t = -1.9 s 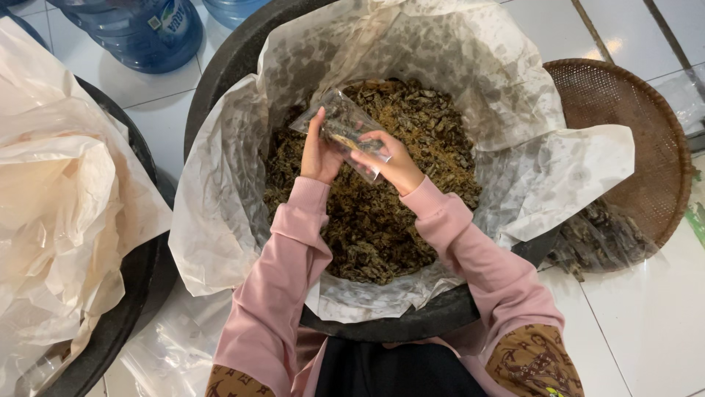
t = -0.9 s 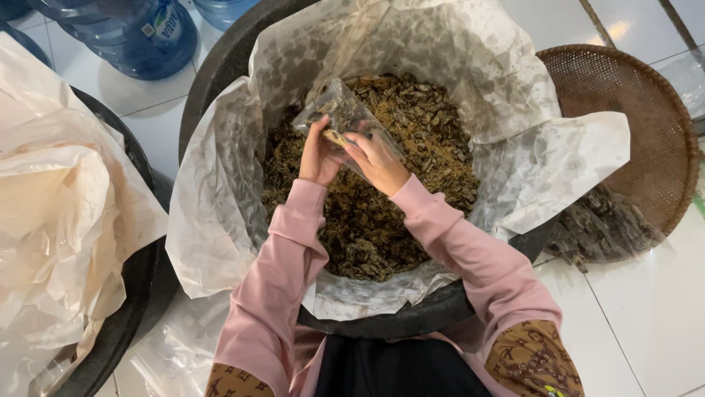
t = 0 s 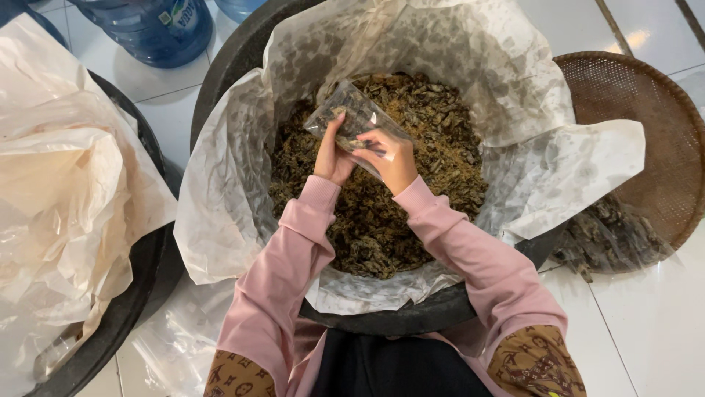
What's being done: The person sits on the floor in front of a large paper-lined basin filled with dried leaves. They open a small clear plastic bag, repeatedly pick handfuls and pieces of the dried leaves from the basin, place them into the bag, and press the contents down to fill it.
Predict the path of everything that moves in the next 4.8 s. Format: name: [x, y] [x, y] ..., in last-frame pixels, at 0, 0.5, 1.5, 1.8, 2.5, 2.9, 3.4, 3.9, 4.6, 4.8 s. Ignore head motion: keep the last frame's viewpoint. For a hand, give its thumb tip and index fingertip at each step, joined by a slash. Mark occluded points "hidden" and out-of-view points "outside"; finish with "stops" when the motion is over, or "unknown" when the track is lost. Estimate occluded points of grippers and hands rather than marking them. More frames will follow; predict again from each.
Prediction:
small clear plastic bag: [355, 124] [348, 129] [291, 119] [287, 112] [281, 108] [281, 107] [294, 112] [316, 119] [326, 130] [332, 130]
left hand: [339, 112]/[353, 108] [334, 115]/[347, 109] [263, 100]/[278, 95] [250, 97]/[272, 89] [243, 101]/[267, 88] [241, 99]/[267, 85] [255, 96]/[282, 84] [283, 102]/[311, 90] [309, 108]/[328, 103] [312, 108]/[331, 105]
right hand: [355, 154]/[359, 137] [358, 157]/[357, 144] [370, 131]/[364, 124] [317, 145]/[317, 144] [290, 160]/[285, 143] [292, 161]/[293, 149] [316, 162]/[321, 152] [391, 140]/[389, 128] [359, 139]/[352, 126] [364, 138]/[356, 125]

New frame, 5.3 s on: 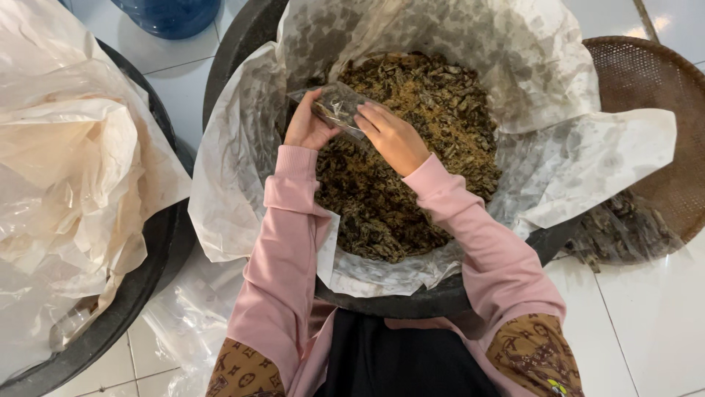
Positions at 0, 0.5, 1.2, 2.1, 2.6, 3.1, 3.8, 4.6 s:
small clear plastic bag: [340, 109] [330, 101] [333, 103] [351, 87] [364, 96] [356, 115] [351, 115] [348, 114]
left hand: [319, 81]/[335, 82] [293, 73]/[317, 72] [300, 83]/[323, 79] [320, 80]/[344, 72] [341, 88]/[356, 84] [340, 97]/[347, 97] [329, 98]/[335, 97] [328, 96]/[336, 97]
right hand: [374, 133]/[361, 118] [344, 124]/[349, 118] [354, 155]/[358, 150] [372, 126]/[372, 113] [365, 130]/[368, 122] [434, 144]/[423, 142] [425, 212]/[417, 199] [412, 171]/[411, 159]

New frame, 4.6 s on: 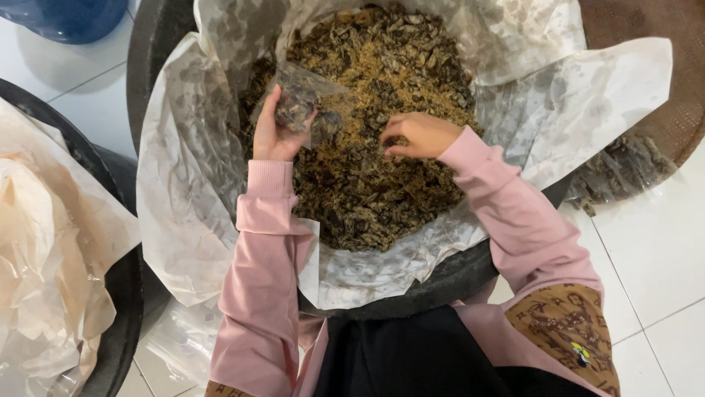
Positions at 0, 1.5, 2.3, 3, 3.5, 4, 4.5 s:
small clear plastic bag: [302, 103] [329, 101] [314, 107] [305, 102] [297, 98] [302, 92] [314, 87]
dried leaf piece: hidden hidden hidden hidden [367, 168] [353, 104] [346, 89]
left hand: [274, 88]/[284, 85] [318, 91]/[336, 87] [293, 96]/[305, 96] [277, 94]/[298, 95] [271, 91]/[291, 89] [276, 81]/[296, 81] [293, 80]/[309, 79]
right hand: [386, 156]/[382, 142] [374, 109]/[361, 88] [404, 102]/[392, 101] [371, 202]/[372, 193] [375, 164]/[375, 162] [366, 112]/[366, 103] [373, 123]/[360, 115]

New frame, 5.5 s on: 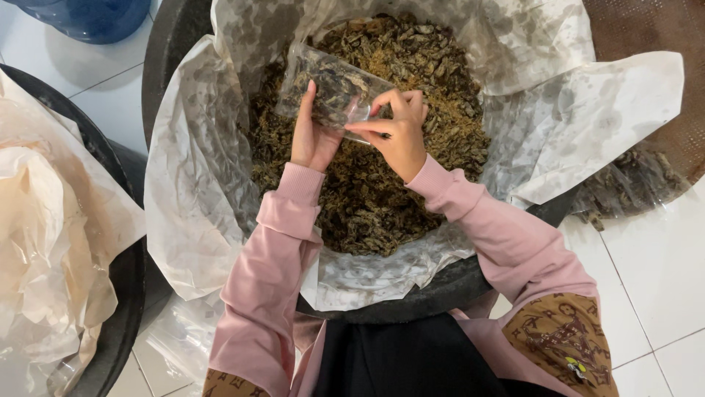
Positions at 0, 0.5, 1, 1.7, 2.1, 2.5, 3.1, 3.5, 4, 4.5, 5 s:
small clear plastic bag: [335, 95] [332, 97] [313, 100] [303, 100] [305, 101] [300, 96] [302, 87] [324, 89] [348, 96] [330, 100] [274, 95]
dried leaf piece: hidden hidden hidden hidden hidden [348, 204] [361, 103] [352, 99] hidden hidden hidden
left hand: [310, 85]/[333, 78] [311, 89]/[331, 86] [293, 91]/[304, 89] [280, 90]/[295, 88] [281, 90]/[296, 90] [274, 86]/[292, 84] [271, 80]/[291, 73] [300, 80]/[319, 75] [334, 92]/[352, 88] [312, 91]/[318, 86] [248, 88]/[258, 85]
right hand: [356, 134]/[349, 125] [366, 132]/[336, 135] [389, 98]/[377, 98] [366, 220]/[347, 205] [361, 231]/[353, 221] [356, 200]/[347, 196] [373, 115]/[369, 97] [363, 123]/[363, 104] [364, 114]/[371, 95] [365, 119]/[356, 107] [351, 206]/[333, 194]

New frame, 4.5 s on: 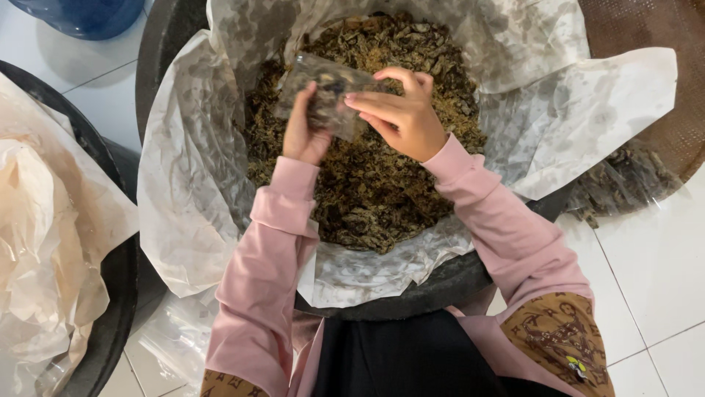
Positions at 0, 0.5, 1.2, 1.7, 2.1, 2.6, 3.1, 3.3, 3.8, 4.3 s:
small clear plastic bag: [327, 95] [270, 90] [291, 87] [295, 90] [296, 82] [317, 78] [334, 78] stops
dried leaf piece: hidden hidden hidden [347, 134] [377, 80] [344, 92] hidden hidden hidden hidden
left hand: [309, 86]/[315, 81] [244, 84]/[255, 80] [260, 84]/[273, 84] [265, 84]/[280, 84] [272, 76]/[285, 69] [304, 76]/[321, 70] [320, 87]/[333, 78] [325, 88]/[335, 82] [332, 94]/[337, 82] [324, 87]/[328, 80]
right hand: [362, 113]/[353, 101] [348, 203]/[329, 191] [347, 217]/[344, 210] [363, 131]/[360, 124] [397, 81]/[399, 72] [366, 112]/[361, 97] [351, 128]/[358, 113] [351, 131]/[360, 117] [351, 130]/[352, 114] [373, 102]/[368, 95]

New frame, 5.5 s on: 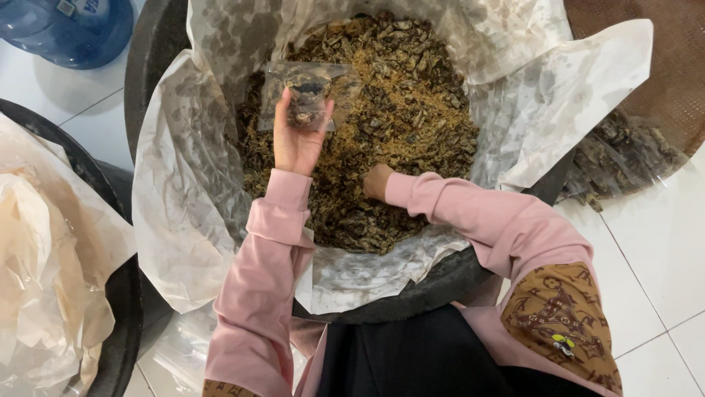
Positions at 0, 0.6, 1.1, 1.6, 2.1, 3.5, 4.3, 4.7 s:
dried leaf piece: hidden hidden hidden [354, 147] [351, 92] [353, 85] hidden hidden
left hand: [283, 92]/[298, 89] [278, 91]/[294, 87] [278, 93]/[295, 88] [271, 91]/[290, 86] [285, 93]/[300, 87] [292, 91]/[307, 82] [310, 96]/[319, 88] [302, 93]/[317, 83]
right hand: [378, 192]/[372, 193] [402, 183]/[392, 179] [388, 194]/[388, 191] [364, 144]/[359, 138] [356, 109]/[351, 90] [364, 93]/[366, 85] [354, 112]/[348, 95] [347, 119]/[349, 98]

